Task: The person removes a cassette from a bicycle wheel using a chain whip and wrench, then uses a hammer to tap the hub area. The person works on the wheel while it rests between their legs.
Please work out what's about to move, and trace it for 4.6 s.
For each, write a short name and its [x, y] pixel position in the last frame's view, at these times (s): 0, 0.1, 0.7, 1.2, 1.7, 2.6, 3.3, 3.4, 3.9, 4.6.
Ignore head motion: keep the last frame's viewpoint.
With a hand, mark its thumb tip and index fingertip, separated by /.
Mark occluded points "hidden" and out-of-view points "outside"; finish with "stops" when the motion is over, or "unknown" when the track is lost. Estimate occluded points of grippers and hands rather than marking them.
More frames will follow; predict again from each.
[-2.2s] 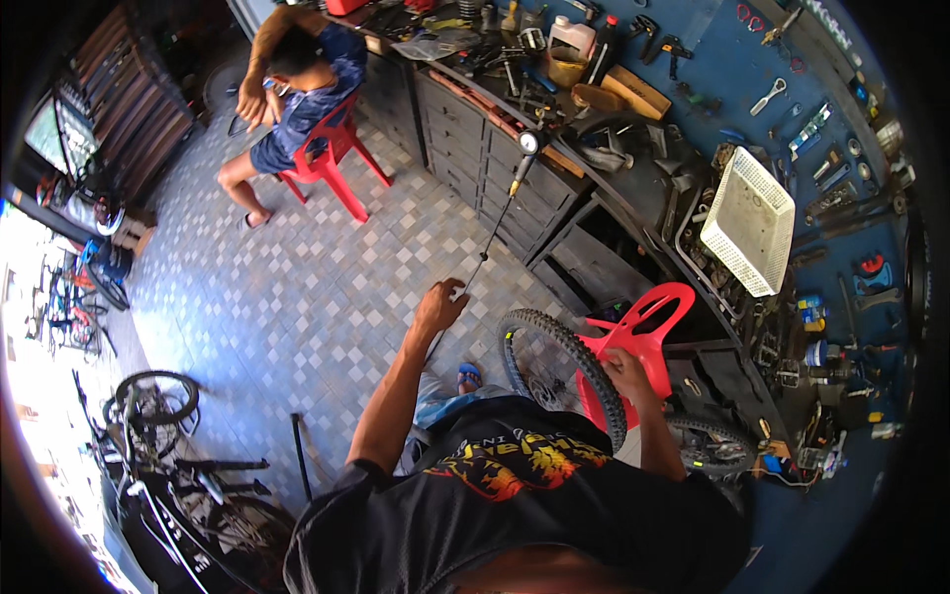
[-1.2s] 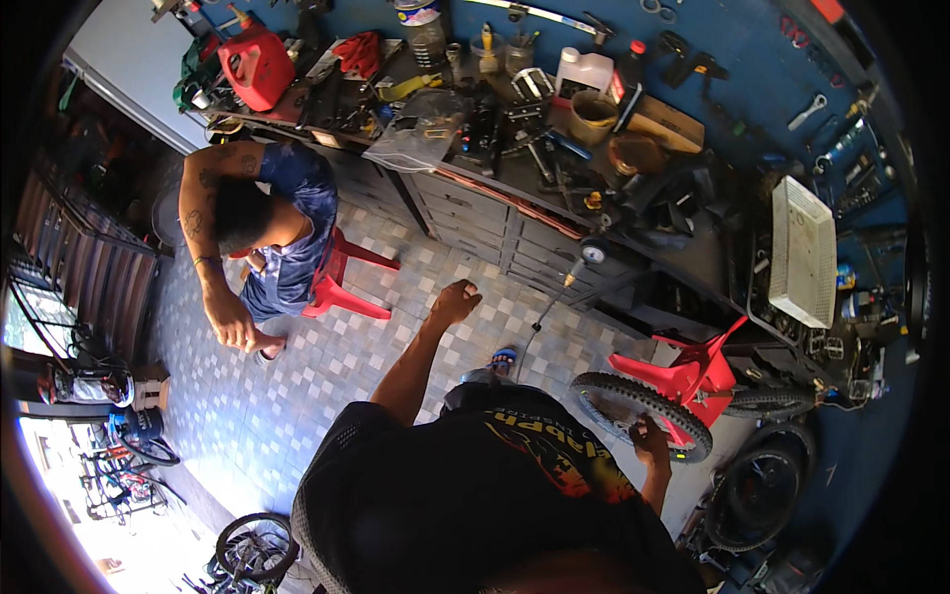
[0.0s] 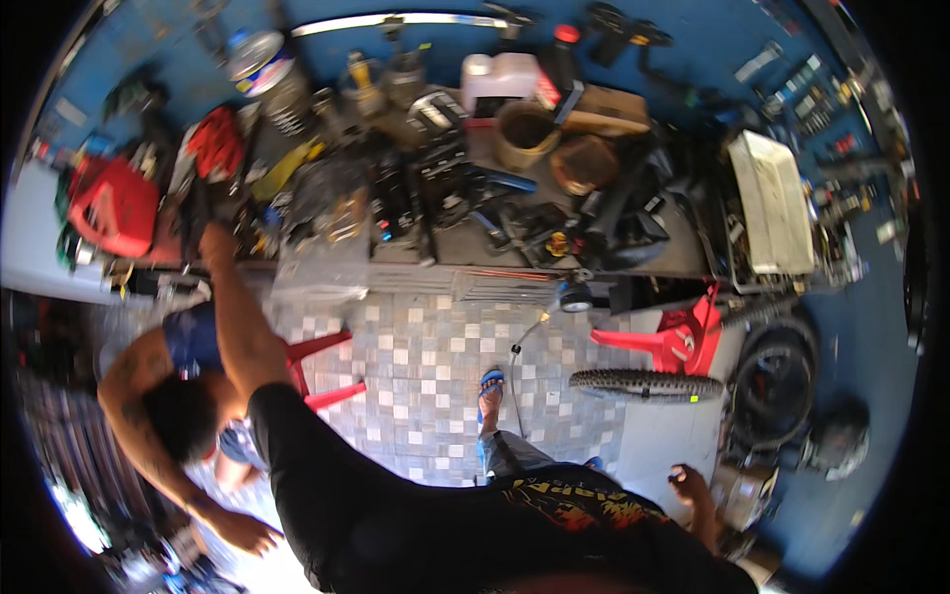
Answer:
small dark metal socket tool: hidden hidden hidden [734, 330] [727, 526] [789, 457] [797, 318] [792, 301] [777, 300] [774, 299]
left hand: [223, 234]/[219, 233] [221, 231]/[217, 233] [290, 155]/[294, 141] [741, 331]/[744, 309] [727, 526]/[733, 517] [794, 461]/[791, 451] [801, 317]/[797, 314] [795, 304]/[791, 298] [778, 302]/[777, 290] [772, 303]/[776, 290]
right hand: [666, 480]/[673, 468] [666, 484]/[672, 473] [663, 479]/[668, 470] [668, 493]/[674, 480] [713, 544]/[736, 531] [785, 465]/[788, 461] [773, 361]/[769, 360] [762, 349]/[758, 350] [736, 328]/[731, 332] [736, 366]/[733, 370]

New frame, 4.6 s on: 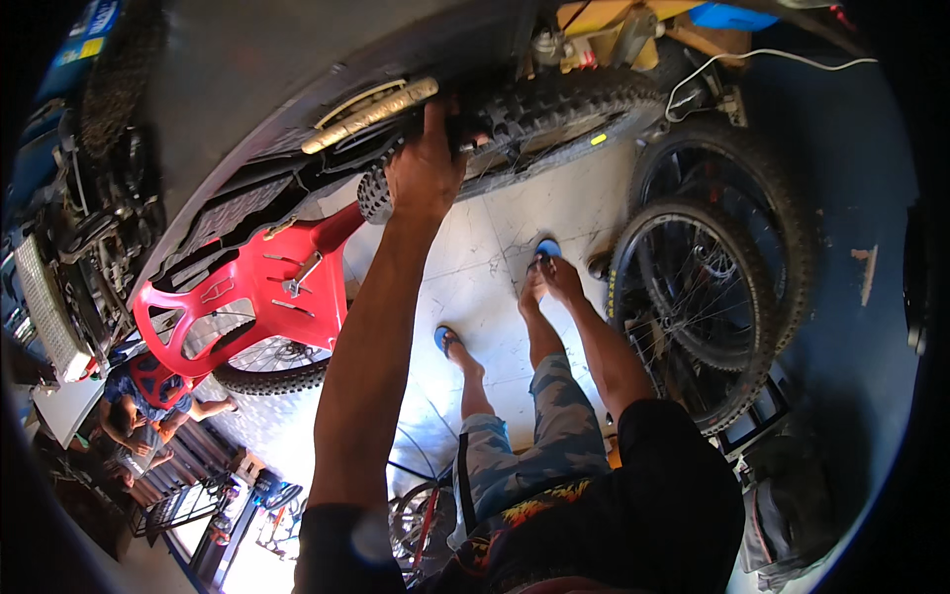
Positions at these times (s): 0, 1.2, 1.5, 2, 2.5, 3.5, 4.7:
knobby bicycle wheel with disc rotor: [517, 137] [459, 193] [459, 193] [459, 193] [477, 168] [475, 212] outside
left hand: [467, 147]/[447, 106] [138, 275]/[137, 271] [128, 252]/[129, 253] [138, 329]/[144, 329] [390, 395]/[394, 392] [510, 456]/[511, 450] unknown
right hand: [537, 262]/[545, 263] [572, 299]/[589, 282] [273, 279]/[291, 235] [222, 201]/[214, 150] [563, 149]/[543, 70] [558, 203]/[534, 167] outside

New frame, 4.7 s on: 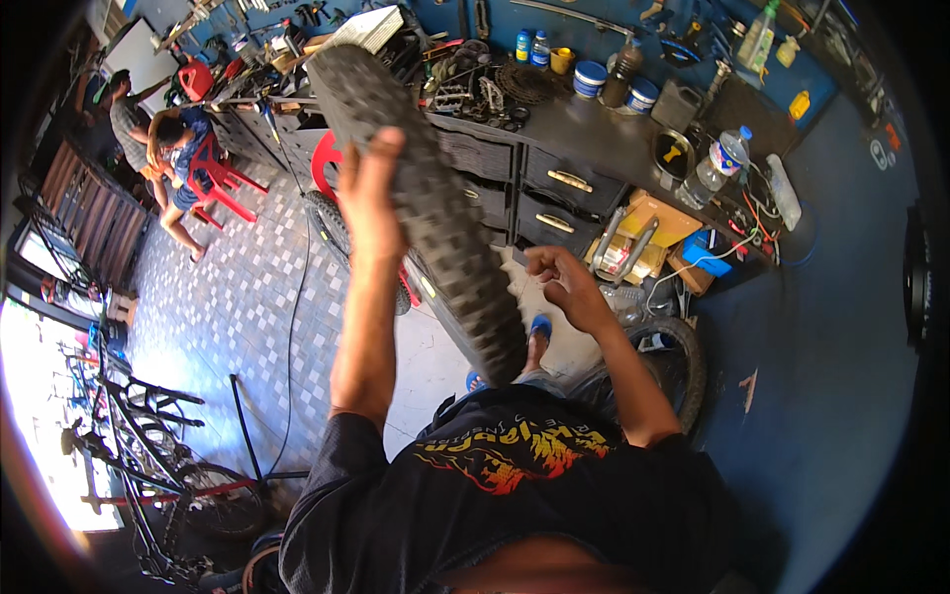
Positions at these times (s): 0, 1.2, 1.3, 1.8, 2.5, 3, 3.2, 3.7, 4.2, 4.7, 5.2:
knobby bicycle wheel with disc rotor: [423, 223] [449, 97] [452, 95] [480, 63] [454, 83] [452, 82] [461, 76] [457, 77] [428, 108] stops
freehub body with orange seal: hidden [564, 106] [562, 100] [584, 64] [568, 59] [567, 52] [575, 44] [586, 61] [562, 97] [557, 103] [555, 103]
small black axle end cap: hidden hidden hidden hidden [575, 76] [576, 68] [579, 66] [578, 111] [580, 103] stops
left hand: [383, 135]/[381, 133] outside outside outside outside outside outside outside [485, 84]/[487, 78] [482, 109]/[486, 91] [483, 102]/[481, 90]
right hand: [536, 290]/[531, 254] [540, 194]/[526, 209] [541, 198]/[530, 213] [560, 199]/[568, 209] [573, 141]/[573, 139] [582, 150]/[582, 146] [583, 150]/[583, 146] [586, 103]/[588, 116] [582, 99]/[587, 97] [581, 104]/[585, 93] [581, 101]/[583, 86]

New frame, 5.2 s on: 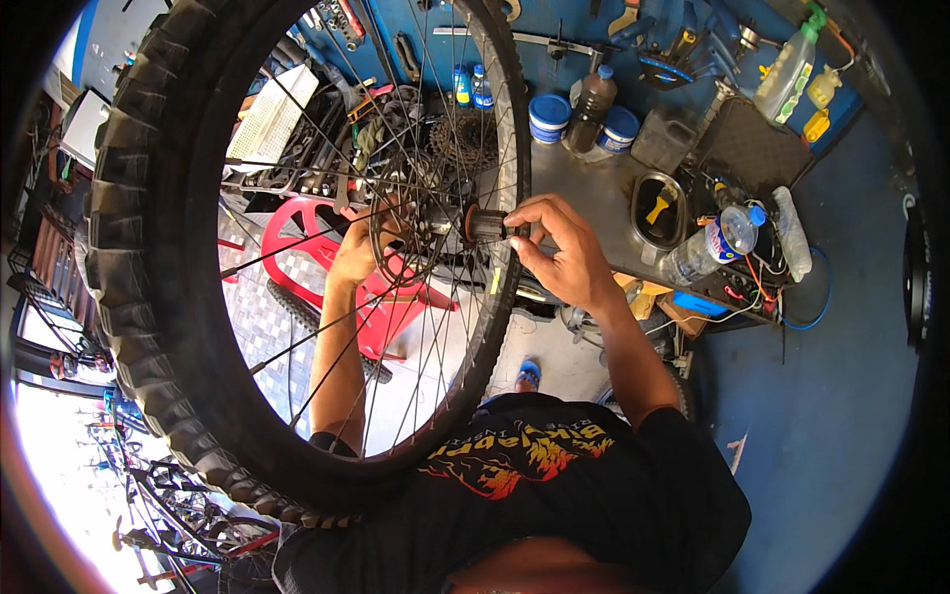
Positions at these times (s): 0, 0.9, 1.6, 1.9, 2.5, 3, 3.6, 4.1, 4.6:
knobby bicycle wheel with disc rotor: [334, 241] [326, 244] [332, 236] [324, 237] [317, 231] [319, 229] [322, 219] [337, 224] [346, 231]
freehub body with orange seal: [485, 224] [483, 224] [469, 222] [466, 223] [470, 217] [482, 220] [608, 229] [600, 244] [611, 220]
small black axle end cap: [514, 229] [516, 356] hidden hidden hidden hidden hidden hidden hidden
left hand: [396, 228]/[396, 198] [405, 228]/[412, 214] [194, 226]/[261, 184] [196, 249]/[311, 231] [293, 179]/[336, 159] [274, 143]/[333, 157] [249, 157]/[291, 153] [114, 205]/[148, 125] [78, 287]/[81, 205]
right hand: [513, 238]/[516, 213] [515, 232]/[516, 226] [533, 233]/[537, 213] [478, 251]/[499, 207] [445, 225]/[468, 224] [456, 219]/[473, 222] [633, 220]/[607, 232] [619, 273]/[588, 227] [594, 237]/[603, 207]

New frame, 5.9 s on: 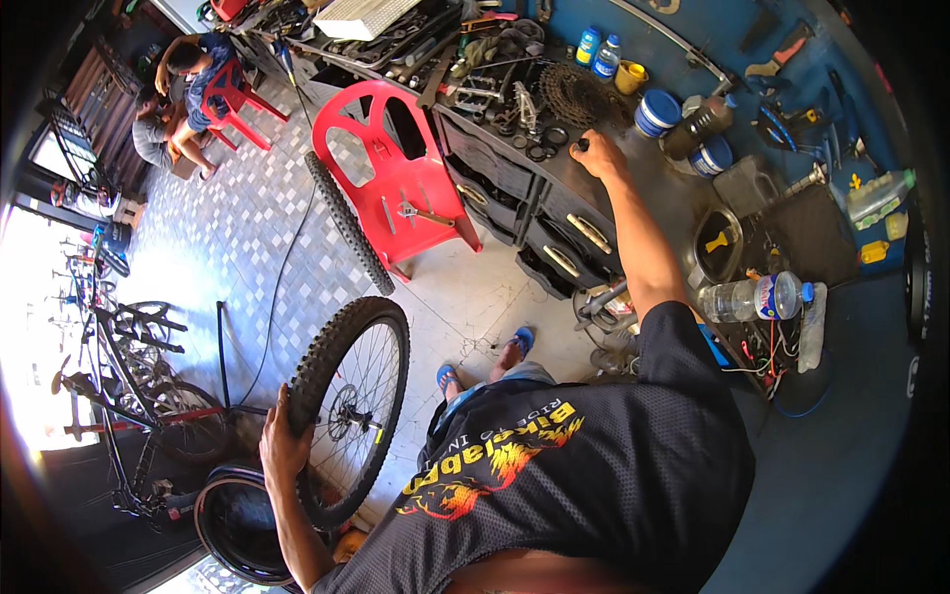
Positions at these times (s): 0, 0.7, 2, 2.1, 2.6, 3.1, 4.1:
knobby bicycle wheel with disc rotor: [349, 411] [367, 398] [365, 388] [369, 393] [395, 401] [390, 394] [368, 364]
small black axle end cap: hidden hidden [548, 242] [579, 209] hidden hidden hidden
left hand: [308, 429]/[280, 383] [360, 425]/[333, 408] [342, 405]/[317, 397] [350, 407]/[322, 396] [400, 420]/[361, 406] [398, 419]/[367, 415] [371, 397]/[354, 399]
right hand: [574, 150]/[586, 136] [538, 320]/[536, 304] [534, 240]/[547, 231] [562, 202]/[578, 197] [576, 184]/[594, 167] [588, 255]/[615, 218] [582, 249]/[609, 236]

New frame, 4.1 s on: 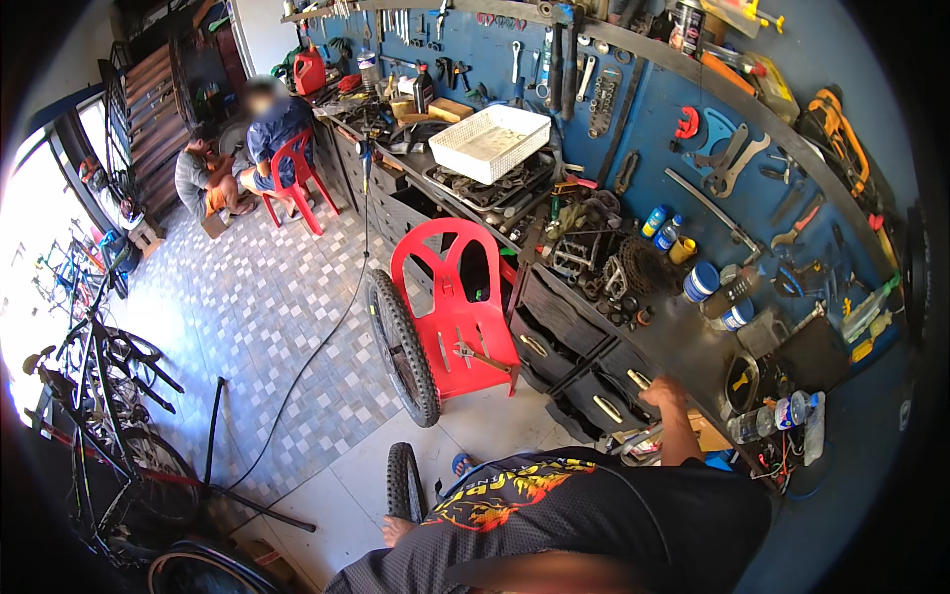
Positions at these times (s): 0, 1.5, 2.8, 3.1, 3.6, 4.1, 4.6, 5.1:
knobby bicycle wheel with disc rotor: [405, 490] [382, 498] [397, 511] [401, 508] [411, 534] stops
hammer with dark handle: hidden hidden [476, 481] [477, 496] [465, 511] [528, 439] [504, 473] [466, 511]
left hand: [405, 522]/[386, 521] [376, 513]/[353, 518] [419, 531]/[389, 541] [412, 541]/[400, 544] [395, 526]/[412, 525] [404, 521]/[415, 517] stops

